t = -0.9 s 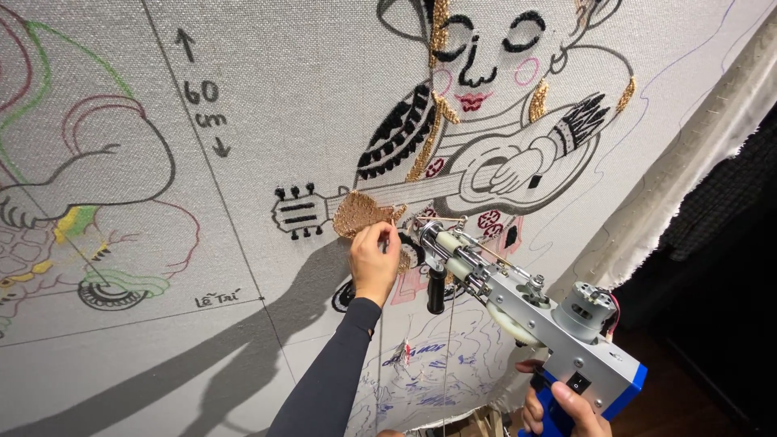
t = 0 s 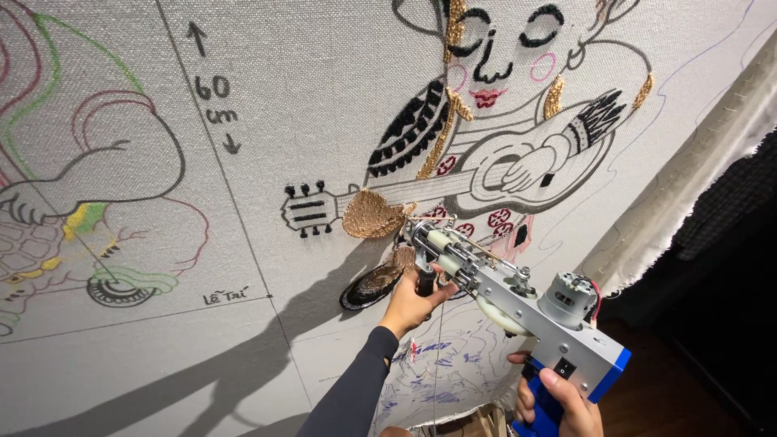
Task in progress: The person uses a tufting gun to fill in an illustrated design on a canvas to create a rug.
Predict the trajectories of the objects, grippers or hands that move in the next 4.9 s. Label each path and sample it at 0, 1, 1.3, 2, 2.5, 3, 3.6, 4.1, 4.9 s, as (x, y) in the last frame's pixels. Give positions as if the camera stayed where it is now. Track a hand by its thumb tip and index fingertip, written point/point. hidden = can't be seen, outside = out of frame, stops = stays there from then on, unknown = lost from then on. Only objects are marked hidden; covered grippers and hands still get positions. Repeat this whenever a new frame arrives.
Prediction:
silver and blue tufting gun: (531, 318) (523, 309) (518, 305) (480, 302) (485, 293) (493, 297) (563, 326) (525, 319) (171, 260)
left hand: (454, 289)/(439, 276) (450, 280)/(447, 285) (451, 277)/(446, 280) (422, 256)/(417, 258) (420, 250)/(416, 250) (424, 250)/(420, 251) (464, 277)/(466, 274) (425, 296)/(426, 304) (117, 302)/(125, 307)
right hand: (546, 371)/(518, 357) (534, 360)/(509, 350) (525, 353)/(504, 346) (475, 344)/(477, 335) (475, 336)/(474, 334) (484, 336)/(480, 329) (578, 382)/(545, 358) (571, 371)/(514, 343) (581, 393)/(572, 400)

